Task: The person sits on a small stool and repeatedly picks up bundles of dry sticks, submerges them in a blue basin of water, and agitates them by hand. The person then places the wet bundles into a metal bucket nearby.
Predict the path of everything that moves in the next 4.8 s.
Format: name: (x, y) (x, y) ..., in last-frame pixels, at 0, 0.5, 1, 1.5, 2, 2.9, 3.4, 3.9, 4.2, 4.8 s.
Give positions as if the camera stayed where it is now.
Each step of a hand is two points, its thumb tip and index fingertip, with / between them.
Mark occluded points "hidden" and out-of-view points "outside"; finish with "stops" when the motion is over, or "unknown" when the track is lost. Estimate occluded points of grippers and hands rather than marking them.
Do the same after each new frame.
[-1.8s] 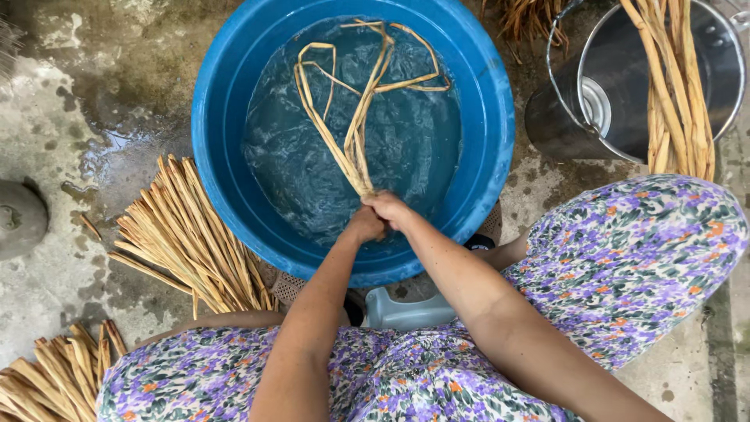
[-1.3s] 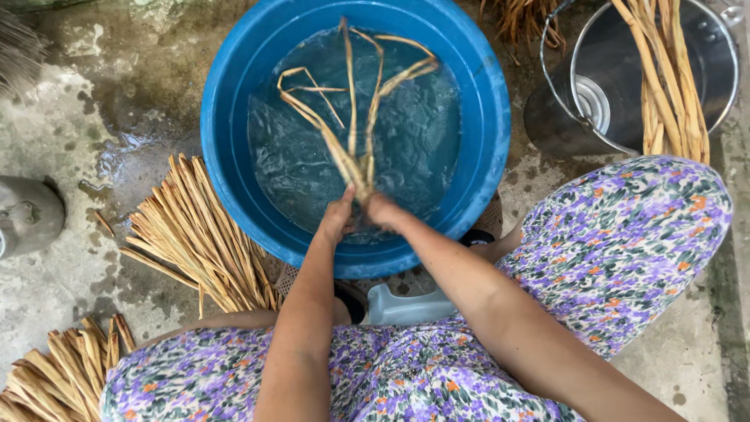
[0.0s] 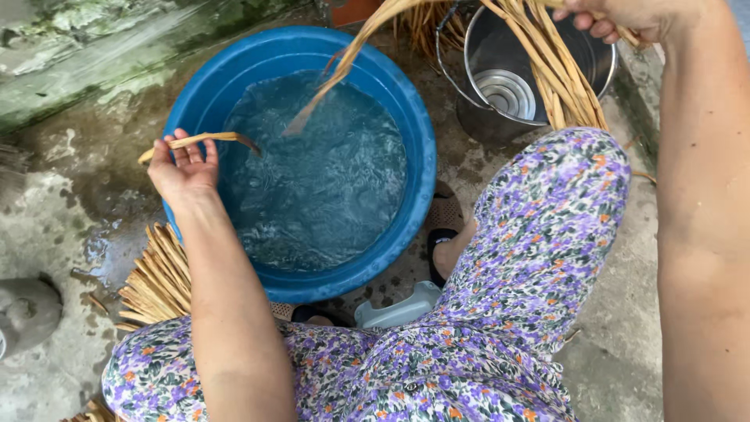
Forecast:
bundle of dry tan stalks: (393, 9) (269, 28) (278, 103) (294, 22) (687, 35) (600, 74) hidden hidden hidden hidden
left hand: (149, 129)/(160, 125) (149, 38)/(153, 21) (155, 78)/(153, 64) (173, 86)/(185, 81) (176, 89)/(185, 79) (173, 96)/(185, 85) (25, 109)/(42, 106) (53, 309)/(55, 307) (183, 341)/(175, 357) (206, 328)/(201, 341)
right hand: (562, 6)/(565, 24) (334, 51)/(329, 65) (326, 125)/(315, 117) (359, 51)/(348, 52) (640, 22)/(638, 20) (619, 99)/(628, 92) (611, 55)/(615, 50) unknown

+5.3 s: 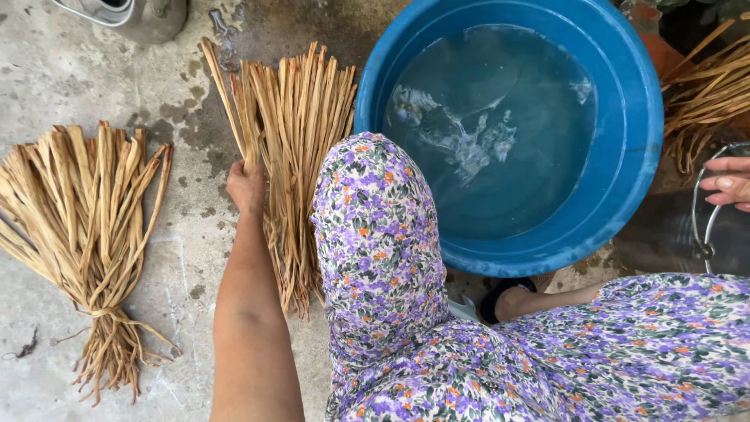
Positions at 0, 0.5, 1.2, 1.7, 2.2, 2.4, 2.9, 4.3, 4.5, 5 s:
bundle of dry tan stalks: (247, 141) (217, 98) (390, 80) (495, 124) (481, 144) (480, 150) (471, 156) (504, 195) (499, 116) (521, 203)
left hand: (260, 157)/(250, 155) (229, 108)/(231, 105) (482, 151)/(493, 135) (492, 99)/(504, 71) (494, 198)/(477, 184) (492, 198)/(483, 196) (485, 223)/(480, 227) (467, 214)/(453, 210) (449, 157)/(437, 171) (493, 237)/(479, 238)
right hand: (705, 174)/(706, 159) (705, 170)/(697, 153) (523, 202)/(570, 114) (513, 173)/(544, 151) (483, 193)/(491, 185) (474, 196)/(478, 197) (466, 219)/(471, 222) (563, 167)/(532, 160) (527, 140)/(473, 147) (552, 158)/(534, 157)

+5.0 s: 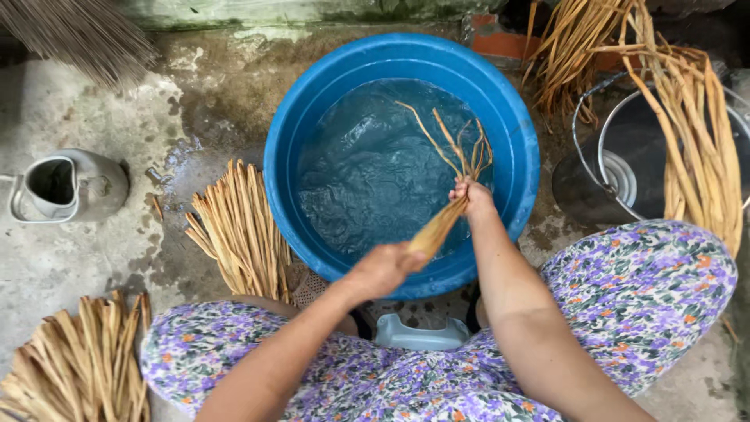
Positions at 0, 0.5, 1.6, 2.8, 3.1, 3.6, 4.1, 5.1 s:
bundle of dry tan stalks: (451, 211) (380, 160) (425, 199) (372, 131) (382, 163) (392, 149) (452, 204) (387, 142)
left hand: (424, 257)/(419, 262) (391, 227)/(393, 232) (417, 262)/(408, 276) (367, 200)/(370, 206) (399, 234)/(388, 237) (374, 218)/(378, 224) (426, 266)/(424, 278) (364, 214)/(353, 207)
right hand: (465, 158)/(450, 165) (363, 180)/(362, 181) (422, 164)/(420, 169) (448, 148)/(428, 166) (367, 182)/(367, 187) (439, 149)/(416, 169) (456, 151)/(448, 162) (434, 186)/(437, 188)

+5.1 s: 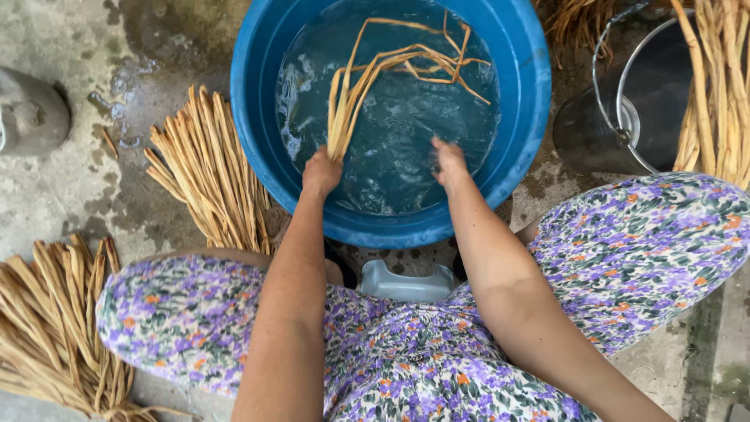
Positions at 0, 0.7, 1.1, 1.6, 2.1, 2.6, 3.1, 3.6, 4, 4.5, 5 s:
bundle of dry tan stalks: (373, 70) (391, 118) (407, 134) (410, 112) (373, 82) (399, 121) (430, 127) (396, 95) (403, 84) (412, 90) (407, 96)
left hand: (345, 153)/(334, 145) (428, 198)/(421, 203) (356, 185)/(356, 186) (403, 190)/(399, 204) (355, 160)/(357, 175) (353, 184)/(359, 191) (396, 206)/(392, 219) (350, 165)/(337, 167) (384, 151)/(388, 153) (396, 165)/(389, 171) (400, 141)/(395, 154)
right hand: (422, 125)/(425, 126) (385, 150)/(381, 160) (457, 94)/(427, 105) (396, 112)/(387, 110) (333, 132)/(327, 129) (460, 96)/(431, 111) (427, 99)/(415, 108) (369, 163)/(372, 151) (374, 155)/(371, 149) (389, 169)/(389, 183) (364, 201)/(368, 202)

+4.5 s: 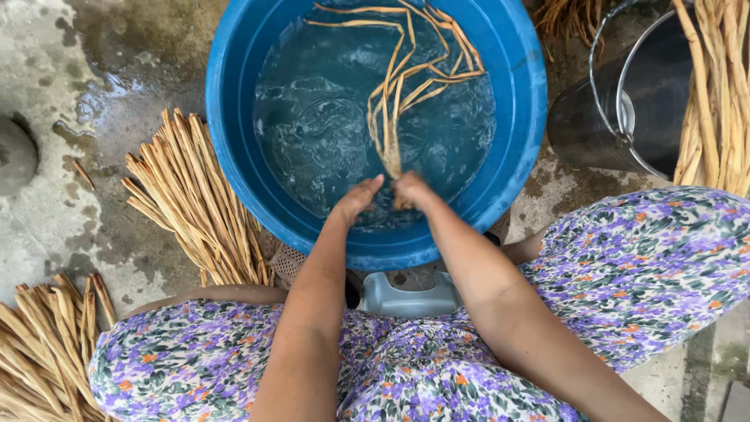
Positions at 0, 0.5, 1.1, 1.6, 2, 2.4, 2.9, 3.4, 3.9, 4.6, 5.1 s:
bundle of dry tan stalks: (396, 88) (392, 95) (437, 124) outside (693, 122) hidden hidden hidden hidden hidden hidden
bundle of dry tan stalks: hidden hidden hidden hidden hidden hidden hidden (189, 215) (167, 220) (215, 119) (357, 0)
left hand: (386, 167)/(379, 172) (389, 142)/(384, 155) (299, 103)/(310, 101) outside outside outside (167, 239)/(168, 249) (219, 220)/(211, 224) (169, 212)/(174, 215) (235, 153)/(209, 125) (356, 37)/outside
right hand: (380, 171)/(380, 186) (357, 208)/(360, 208) (586, 133)/(591, 142) outside (678, 181)/(694, 173) unknown

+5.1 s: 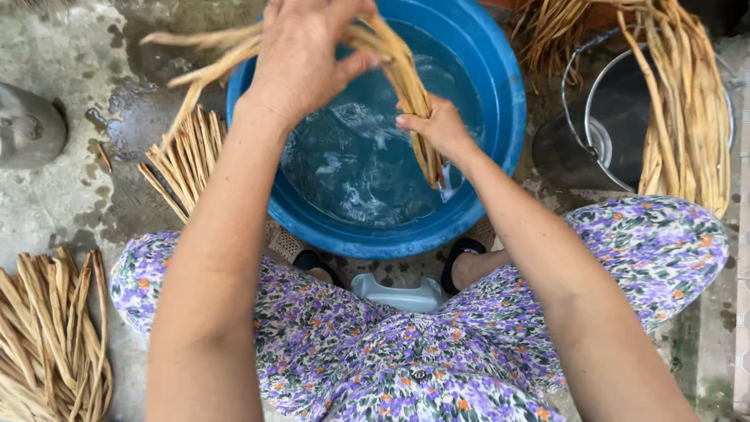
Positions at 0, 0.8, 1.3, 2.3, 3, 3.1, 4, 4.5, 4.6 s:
bundle of dry tan stalks: (369, 35) (393, 117) (390, 111) (358, 106) (364, 146) (325, 62) (336, 82) (409, 163) (399, 169)
left hand: (365, 59)/(354, 19) (377, 175)/(375, 175) (384, 148)/(388, 157) (305, 161)/(309, 172) (309, 163)/(309, 169) (289, 140)/(291, 140) (309, 148)/(310, 149) (374, 206)/(372, 218) (346, 195)/(349, 202)
right hand: (393, 127)/(397, 105) (413, 167)/(423, 176) (369, 155)/(379, 165) (445, 101)/(413, 128) (467, 112)/(455, 106) (455, 108)/(421, 134) (431, 102)/(411, 128) (411, 115)/(407, 128) (447, 111)/(438, 127)

